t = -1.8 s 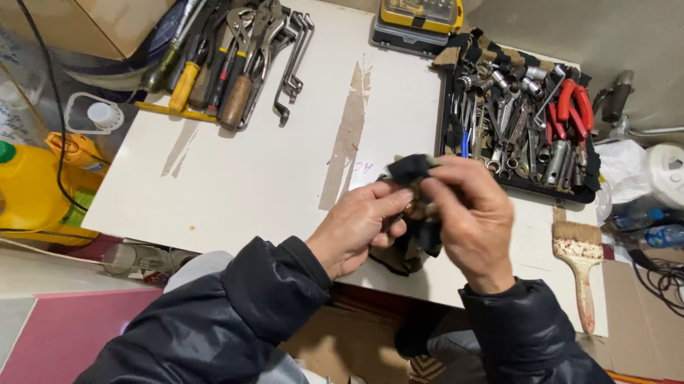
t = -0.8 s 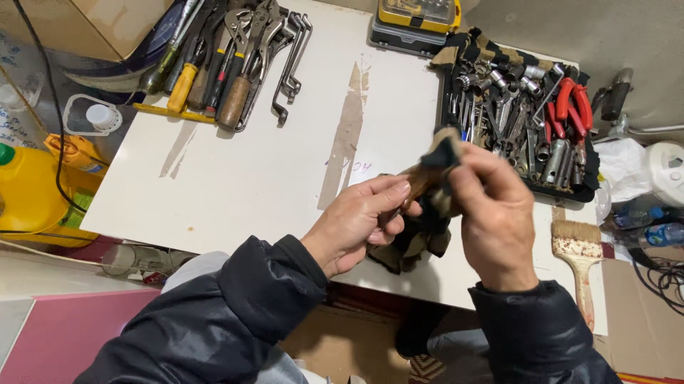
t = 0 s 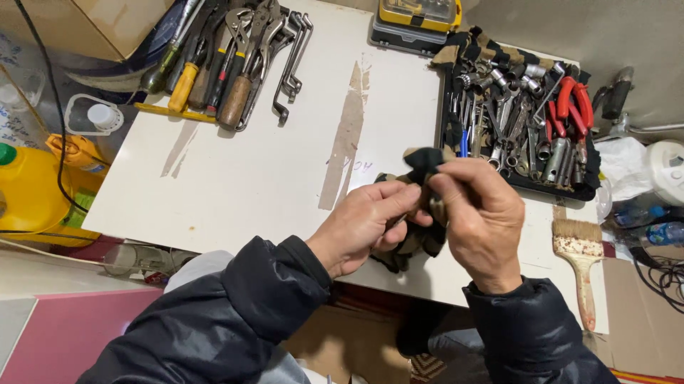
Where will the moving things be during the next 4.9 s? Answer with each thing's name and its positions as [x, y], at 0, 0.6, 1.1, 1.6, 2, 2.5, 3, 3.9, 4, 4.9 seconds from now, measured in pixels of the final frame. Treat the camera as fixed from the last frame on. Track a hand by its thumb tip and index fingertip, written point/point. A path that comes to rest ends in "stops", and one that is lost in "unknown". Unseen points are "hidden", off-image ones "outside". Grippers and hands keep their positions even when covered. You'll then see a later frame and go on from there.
amber-handled screwdriver: [419, 203] hidden hidden [385, 195] [382, 197] hidden hidden [408, 202] [404, 196] [391, 201]
black and tan camouflage rag: [421, 219] [423, 227] [413, 235] [405, 241] [448, 215] [429, 197] [407, 226] [424, 218] [430, 207] [417, 201]
left hand: [414, 193]/[423, 207] [425, 206]/[423, 204] [428, 208]/[427, 229] [390, 171]/[400, 187] [385, 178]/[400, 187] [416, 186]/[424, 187] [392, 175]/[409, 166] [406, 183]/[421, 177] [403, 175]/[417, 171] [398, 174]/[411, 169]
right hand: [437, 176]/[438, 172] [448, 174]/[432, 180] [458, 171]/[438, 200] [402, 239]/[414, 196] [477, 201]/[477, 180] [424, 173]/[422, 169] [410, 213]/[405, 151] [439, 149]/[440, 126] [463, 141]/[475, 123] [423, 164]/[461, 140]

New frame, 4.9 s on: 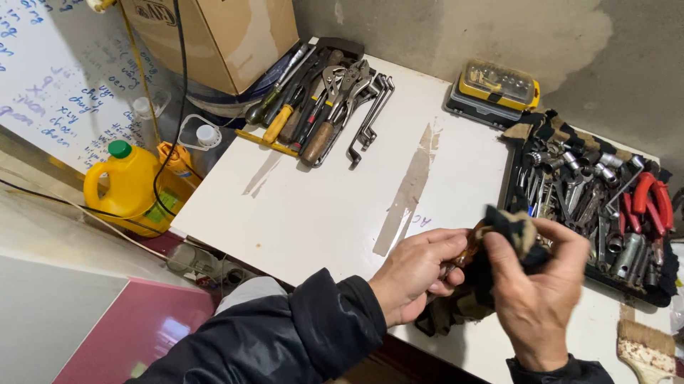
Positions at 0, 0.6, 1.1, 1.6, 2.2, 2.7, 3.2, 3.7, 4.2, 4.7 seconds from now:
amber-handled screwdriver: [453, 265] [452, 261] [465, 231] [469, 227] [461, 246] [454, 262] [458, 264] [458, 266] [466, 267] hidden
black and tan camouflage rag: [481, 271] [459, 284] [447, 284] [450, 279] [466, 279] [473, 280] [480, 283] [483, 282] [491, 279] [480, 278]
left hand: [465, 240]/[477, 238] [459, 243]/[471, 239] [456, 231]/[458, 242] [447, 211]/[461, 237] [456, 207]/[466, 243] [462, 250]/[476, 251] [472, 244]/[473, 255] [469, 242]/[473, 256] [478, 243]/[496, 253] [479, 249]/[479, 261]
right hand: [494, 237]/[535, 222] [486, 252]/[491, 227] [462, 246]/[462, 234] [458, 243]/[459, 232] [484, 234]/[479, 226] [493, 234]/[490, 227] [504, 231]/[501, 219] [505, 231]/[505, 219] [525, 230]/[521, 219] [505, 241]/[505, 228]

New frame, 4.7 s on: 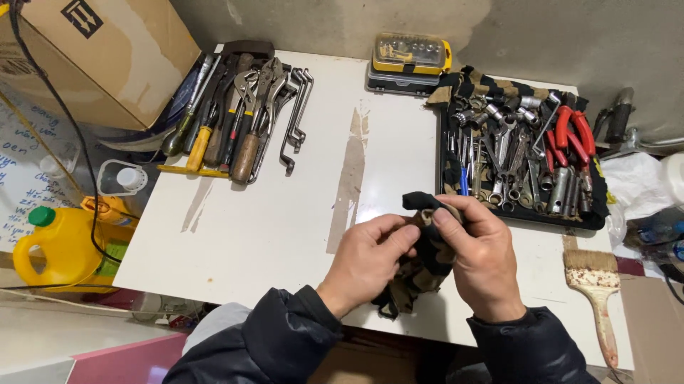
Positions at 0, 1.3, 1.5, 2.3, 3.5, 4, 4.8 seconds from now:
amber-handled screwdriver: hidden hidden [412, 230] [380, 209] [374, 241] [370, 232] [372, 242]
black and tan camouflage rag: [423, 256] [423, 267] [424, 263] [395, 267] [388, 272] [393, 262] [405, 249]
left hand: [415, 230]/[418, 240] [420, 253]/[410, 262] [417, 236]/[414, 241] [387, 231]/[391, 207] [378, 246]/[369, 259] [355, 218]/[347, 230] [363, 228]/[350, 241]
right hand: [437, 215]/[436, 201] [423, 222]/[416, 242] [439, 202]/[427, 212] [403, 234]/[396, 207] [406, 279]/[378, 221] [420, 243]/[403, 224] [438, 221]/[432, 193]

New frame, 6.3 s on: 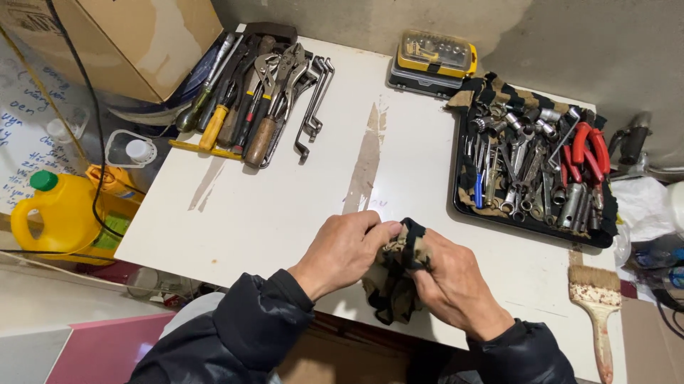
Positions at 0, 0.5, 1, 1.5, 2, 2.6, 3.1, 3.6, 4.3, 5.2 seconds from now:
amber-handled screwdriver: hidden hidden [386, 242] [393, 242] [401, 243] [416, 217] hidden hidden [431, 239] [431, 236]
black and tan camouflage rag: [395, 271] [395, 274] [402, 274] [403, 270] [415, 268] [427, 235] [434, 230] [443, 232] [449, 229] [445, 238]
left hand: [397, 224]/[370, 251] [394, 233]/[369, 250] [390, 244]/[385, 245] [392, 222]/[365, 249] [394, 226]/[378, 243] [388, 216]/[394, 231] [421, 238]/[414, 230] [423, 226]/[423, 255] [418, 240]/[431, 247] [423, 228]/[429, 252]
right hand: [425, 269]/[406, 255] [424, 266]/[421, 274] [408, 256]/[420, 273] [440, 270]/[421, 261] [431, 251]/[425, 249] [479, 208]/[454, 184] [449, 209]/[437, 208] [458, 213]/[452, 214] [500, 197]/[484, 197] [483, 203]/[478, 196]

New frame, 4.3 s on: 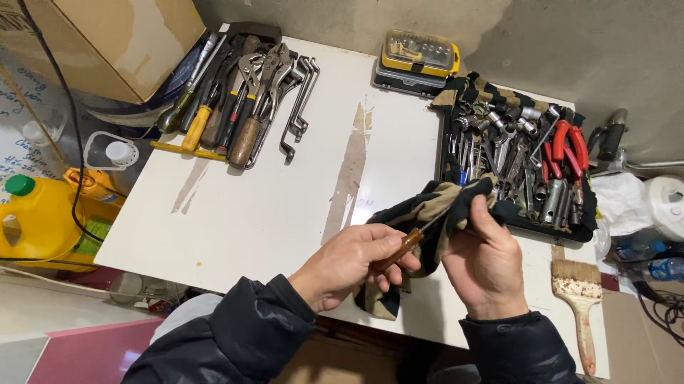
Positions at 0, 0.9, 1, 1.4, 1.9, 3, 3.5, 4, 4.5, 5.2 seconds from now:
amber-handled screwdriver: [414, 237] [413, 233] [414, 233] [408, 233] [407, 237] [394, 218] [411, 228] [405, 226] [400, 225] [417, 232]
black and tan camouflage rag: [430, 226] [428, 236] [429, 235] [425, 236] [436, 229] [424, 210] [442, 208] [422, 213] [452, 215] [447, 219]
left hand: [400, 238]/[414, 245] [405, 226]/[411, 250] [401, 223]/[409, 250] [412, 243]/[400, 241] [403, 238]/[406, 249] [389, 221]/[386, 226] [409, 232]/[405, 235] [402, 235]/[398, 227] [397, 233]/[390, 225] [413, 236]/[406, 231]
right hand: [478, 194]/[463, 194] [464, 200]/[459, 194] [468, 201]/[463, 190] [459, 205]/[457, 197] [497, 184]/[478, 186] [428, 220]/[429, 197] [447, 181]/[448, 169] [421, 214]/[420, 205] [477, 188]/[448, 179] [450, 200]/[451, 200]

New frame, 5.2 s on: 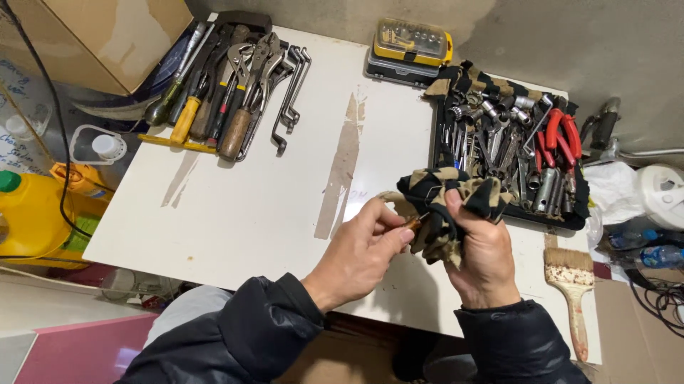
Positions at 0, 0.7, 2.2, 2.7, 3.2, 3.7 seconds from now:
black and tan camouflage rag: [442, 209] [432, 217] [445, 212] [435, 218] [449, 213] [464, 208]
left hand: [408, 227]/[402, 222] [409, 223]/[404, 224] [420, 220]/[416, 231] [407, 229]/[398, 221] [419, 228]/[412, 237] [406, 219]/[407, 246]
right hand: [446, 190]/[446, 190] [433, 200]/[436, 199] [447, 192]/[450, 190] [440, 202]/[426, 200] [445, 189]/[449, 188] [478, 192]/[454, 192]

